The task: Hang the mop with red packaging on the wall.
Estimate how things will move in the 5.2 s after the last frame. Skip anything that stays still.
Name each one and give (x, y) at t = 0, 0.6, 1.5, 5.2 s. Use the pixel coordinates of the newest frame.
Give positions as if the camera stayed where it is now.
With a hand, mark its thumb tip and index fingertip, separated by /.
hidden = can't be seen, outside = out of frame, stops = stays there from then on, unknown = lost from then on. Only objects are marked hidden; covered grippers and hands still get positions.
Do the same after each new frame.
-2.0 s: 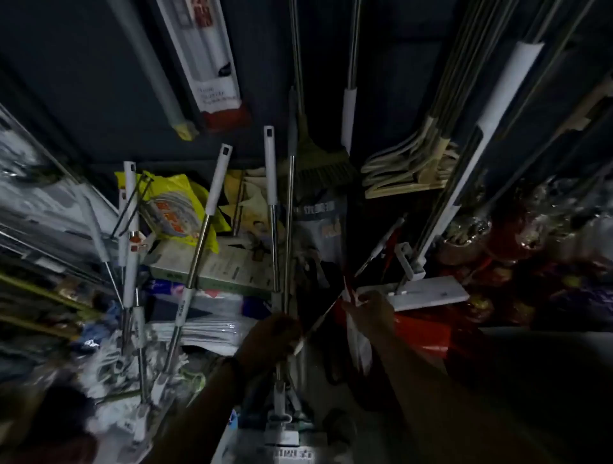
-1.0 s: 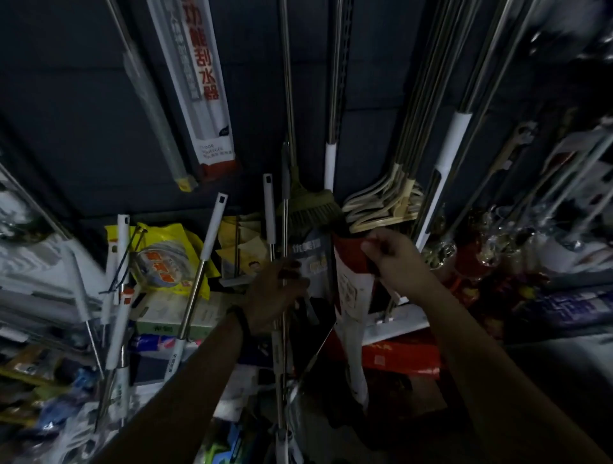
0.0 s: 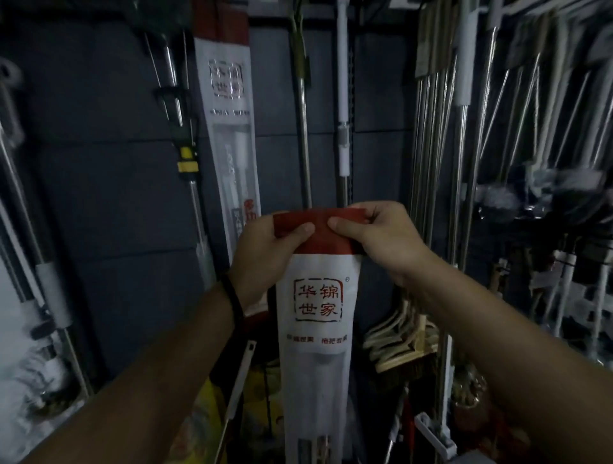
mop in red and white sleeve: (316, 359) (320, 168) (232, 95) (238, 201)
left hand: (310, 224)/(312, 220) (294, 44)/(297, 53) outside outside
right hand: (332, 221)/(334, 225) (320, 48)/(316, 57) outside unknown

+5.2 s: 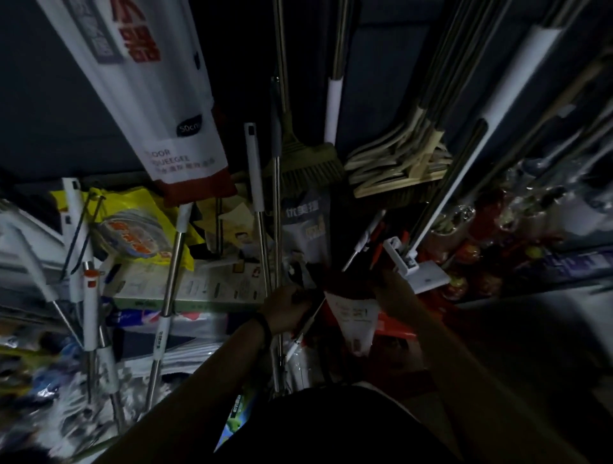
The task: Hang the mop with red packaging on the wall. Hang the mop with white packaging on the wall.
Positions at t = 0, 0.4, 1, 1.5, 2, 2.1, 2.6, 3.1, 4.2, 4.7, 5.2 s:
mop in red and white sleeve: (352, 318) (354, 288) (288, 203) outside outside outside outside outside (165, 112) stops
sponge mop with white packaging: (267, 282) (267, 282) (267, 282) (267, 282) (267, 282) (267, 282) (267, 282) (267, 282) (267, 282) (261, 265) (261, 283)
left hand: (316, 300)/(313, 304) (329, 235)/(324, 216) outside unknown

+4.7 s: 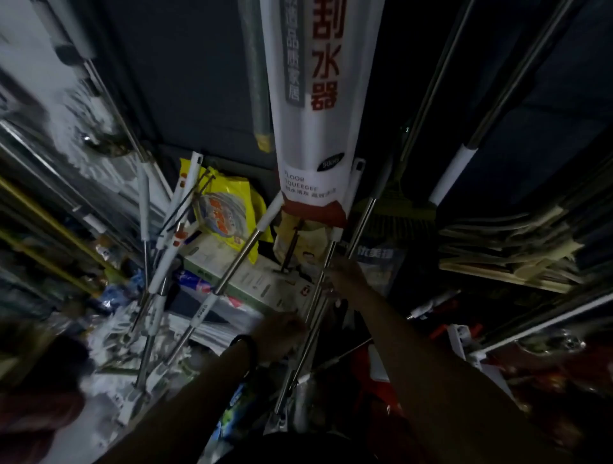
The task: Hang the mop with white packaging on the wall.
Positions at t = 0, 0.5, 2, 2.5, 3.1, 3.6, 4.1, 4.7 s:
sponge mop with white packaging: (317, 297) (308, 312) outside outside outside outside outside outside
left hand: (303, 329)/(301, 341) (283, 348)/(287, 351) outside outside outside outside outside outside
right hand: (320, 268)/(324, 261) (304, 259)/(315, 265) outside outside outside outside outside outside

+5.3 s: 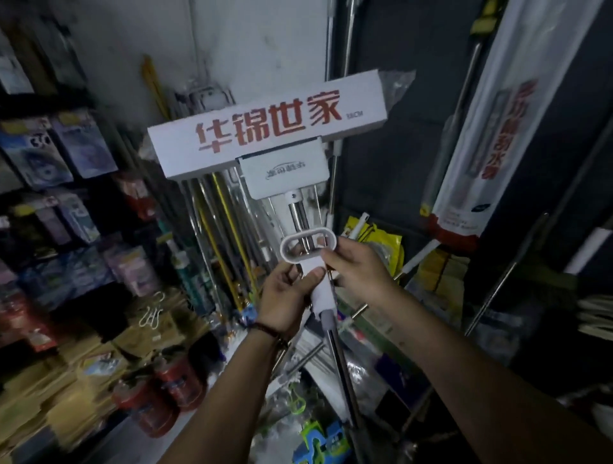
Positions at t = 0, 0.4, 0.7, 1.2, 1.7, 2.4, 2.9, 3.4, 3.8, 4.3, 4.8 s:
sponge mop with white packaging: (330, 330) (351, 257) (370, 186) (421, 78) outside outside outside (489, 6) (405, 256) stops
left hand: (320, 273)/(319, 262) (342, 172)/(350, 158) (378, 87)/(396, 73) outside outside outside outside outside (441, 73)/(449, 63) (401, 257)/(404, 253) (399, 353)/(402, 354)
right hand: (322, 249)/(317, 247) (368, 171)/(360, 166) (401, 86)/(394, 86) outside outside outside outside outside (444, 75)/(435, 65) (409, 255)/(404, 258) (446, 361)/(443, 368)

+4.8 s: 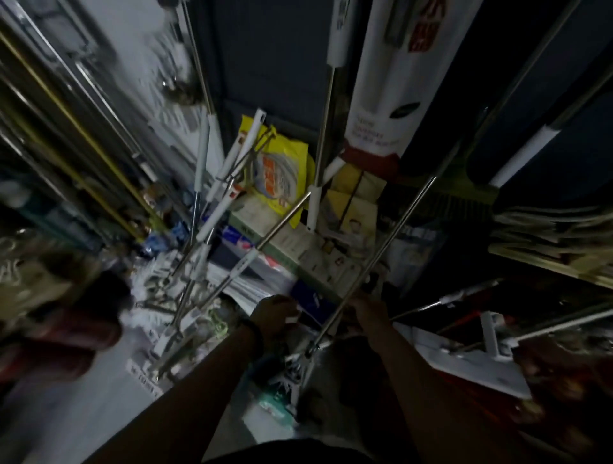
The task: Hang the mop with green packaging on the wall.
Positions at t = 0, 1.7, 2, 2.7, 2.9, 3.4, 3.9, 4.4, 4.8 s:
sponge mop with green packaging: (375, 260) hidden (316, 354) (223, 416) (218, 404) (174, 398) outside outside outside
left hand: (291, 309)/(295, 307) (247, 417)/(253, 408) (239, 452)/(234, 453) (154, 439)/(173, 430) (149, 429)/(168, 417) (104, 401)/(114, 391) outside outside unknown

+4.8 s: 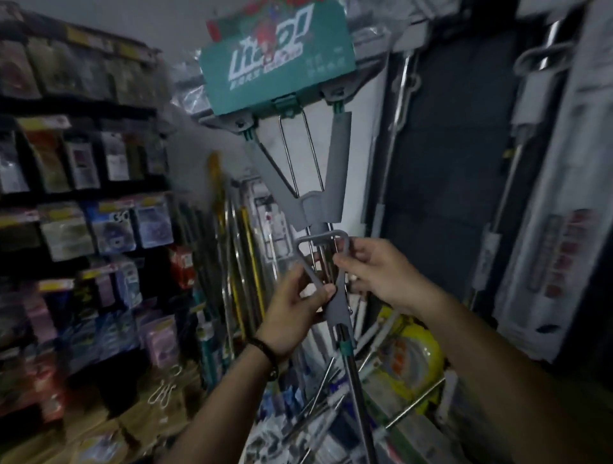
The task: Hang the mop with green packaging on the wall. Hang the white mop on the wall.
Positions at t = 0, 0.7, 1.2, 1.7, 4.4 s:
sponge mop with green packaging: (340, 320) (441, 174) (494, 145) (493, 153) (431, 425)
left hand: (327, 284)/(328, 264) (476, 90)/(496, 79) (504, 76)/(517, 67) (498, 94)/(512, 93) outside
right hand: (336, 256)/(327, 254) (513, 78)/(499, 79) (540, 59)/(526, 67) (524, 83)/(515, 89) outside

